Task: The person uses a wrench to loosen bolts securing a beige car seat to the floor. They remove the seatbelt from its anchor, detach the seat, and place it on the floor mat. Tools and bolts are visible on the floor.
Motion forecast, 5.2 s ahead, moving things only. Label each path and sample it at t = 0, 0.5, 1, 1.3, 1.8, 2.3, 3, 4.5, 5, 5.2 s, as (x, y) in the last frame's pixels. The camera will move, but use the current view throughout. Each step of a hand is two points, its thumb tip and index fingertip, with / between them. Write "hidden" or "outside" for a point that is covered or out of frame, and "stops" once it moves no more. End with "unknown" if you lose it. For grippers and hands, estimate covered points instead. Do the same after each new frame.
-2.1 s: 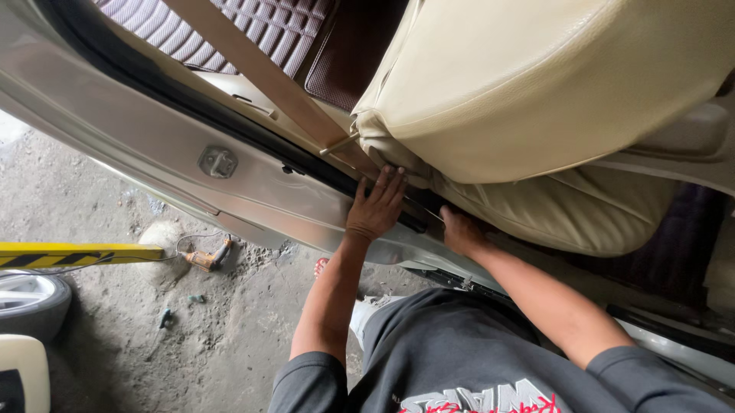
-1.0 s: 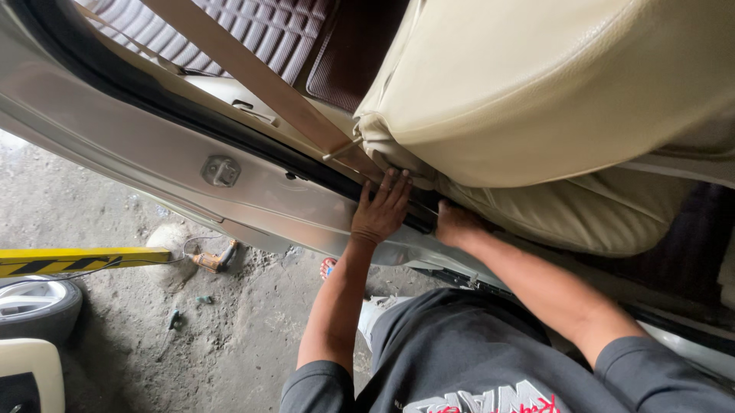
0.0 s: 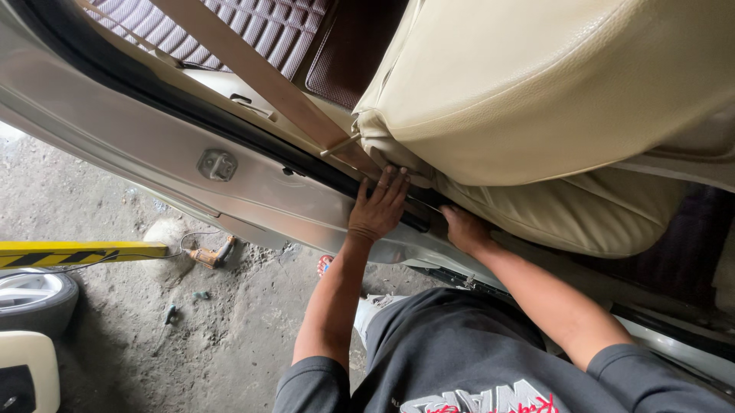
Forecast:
silver metal wrench: (433, 209) (432, 210) (431, 215) (430, 213) (430, 200) (431, 211) (418, 199) (430, 212) stops
right hand: (452, 219)/(442, 208) (452, 221)/(440, 208) (445, 232)/(438, 218) (446, 228)/(434, 214) (433, 214)/(431, 204) (442, 222)/(433, 209) (423, 214)/(422, 203) (450, 232)/(438, 213) stops

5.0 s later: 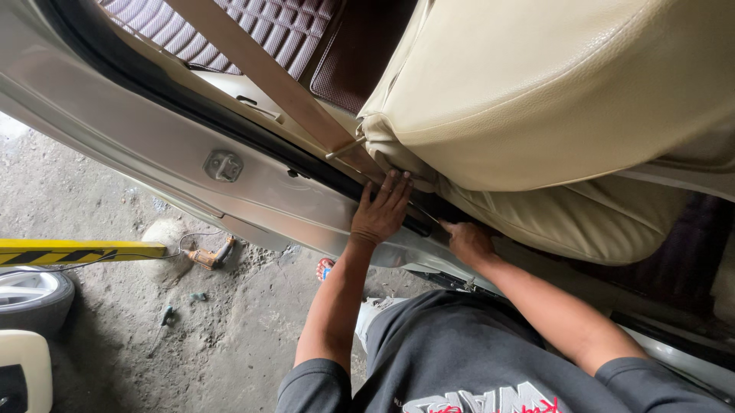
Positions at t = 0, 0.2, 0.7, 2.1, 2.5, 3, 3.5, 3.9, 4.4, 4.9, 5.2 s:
silver metal wrench: (433, 219) (434, 219) hidden (432, 210) (434, 216) (438, 221) (424, 198) (429, 199) (436, 217) stops
right hand: (455, 233)/(439, 218) (456, 236)/(439, 217) (424, 213)/(427, 206) (446, 226)/(440, 211) (452, 232)/(443, 217) (445, 230)/(438, 219) (423, 209)/(427, 204) (434, 207)/(433, 204) (447, 228)/(439, 215) (411, 212)/(413, 212) (419, 212)/(422, 205)

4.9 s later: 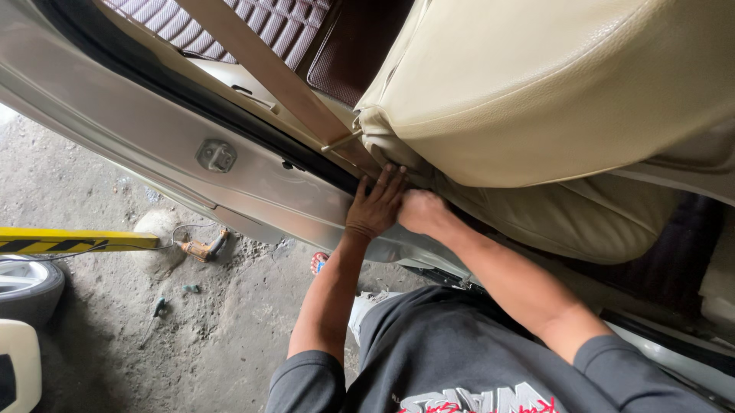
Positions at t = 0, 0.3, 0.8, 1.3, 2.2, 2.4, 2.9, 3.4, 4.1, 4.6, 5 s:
right hand: (406, 207)/(408, 208) (414, 208)/(417, 201) (452, 228)/(441, 211) (444, 231)/(432, 217) (412, 211)/(420, 209) (419, 198)/(425, 199) (446, 226)/(446, 219) (449, 226)/(445, 219) (424, 197)/(428, 197) (448, 229)/(446, 216) (451, 225)/(437, 211)

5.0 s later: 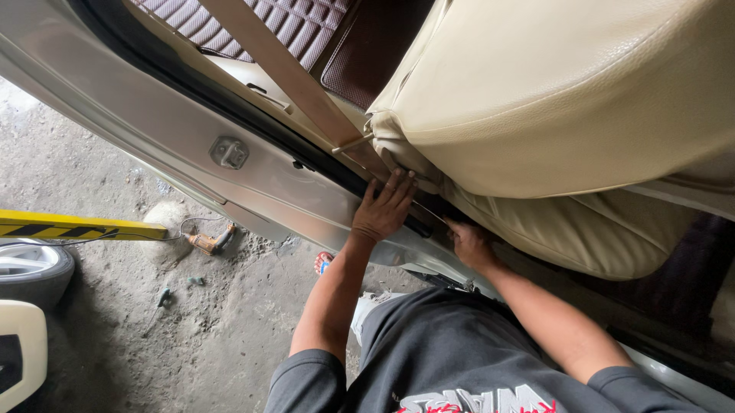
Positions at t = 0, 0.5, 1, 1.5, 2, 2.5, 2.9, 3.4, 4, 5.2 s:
silver metal wrench: (439, 218) (438, 224) (435, 219) (434, 219) (421, 196) (439, 221) (436, 217) (437, 220) hidden (433, 217)
right hand: (457, 233)/(444, 217) (450, 242)/(443, 223) (450, 240)/(440, 221) (442, 229)/(439, 211) (424, 208)/(431, 204) (452, 233)/(440, 218) (451, 232)/(440, 218) (448, 233)/(438, 217) (434, 214)/(431, 205) (437, 219)/(435, 209)

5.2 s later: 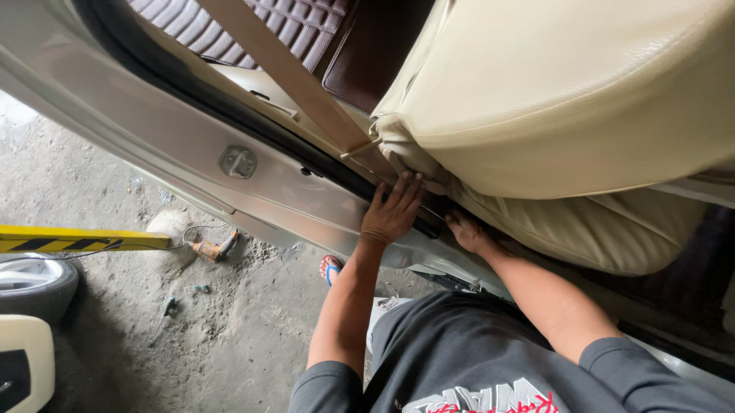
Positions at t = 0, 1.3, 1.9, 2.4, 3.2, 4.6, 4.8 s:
silver metal wrench: (440, 217) (449, 208) (437, 219) (431, 223) (438, 224) (445, 225) (453, 225)
left hand: (413, 204)/(421, 183) (411, 210)/(419, 189) (307, 166)/(292, 129) (265, 127)/(266, 117) (208, 76)/(200, 65) (406, 215)/(400, 210) (401, 212)/(402, 201)
right hand: (444, 218)/(442, 208) (445, 208)/(459, 220) (448, 232)/(458, 249) (445, 239)/(456, 255) (448, 241)/(457, 259) (455, 239)/(460, 252) (462, 239)/(469, 254)

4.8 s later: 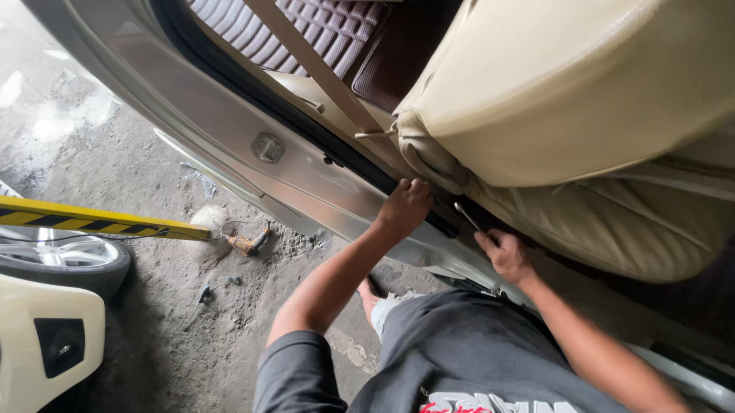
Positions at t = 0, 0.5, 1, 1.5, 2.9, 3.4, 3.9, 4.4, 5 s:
silver metal wrench: (470, 219) (455, 217) (425, 214) (308, 158) hidden (267, 203) (284, 210) (269, 206) hidden
left hand: (419, 205)/(420, 194) (400, 186)/(398, 178) (420, 191)/(419, 174) (315, 147)/(292, 130) (315, 130)/(316, 149) (321, 139)/(316, 150) (330, 136)/(324, 150) (324, 139)/(316, 148) (330, 136)/(321, 144)
right hand: (478, 233)/(485, 250) (465, 235)/(473, 252) (432, 228)/(434, 235) outside/(368, 25) (374, 111)/(367, 132) (339, 87)/(350, 83) (319, 85)/(329, 81) (300, 9)/(303, 18) (326, 123)/(314, 102)

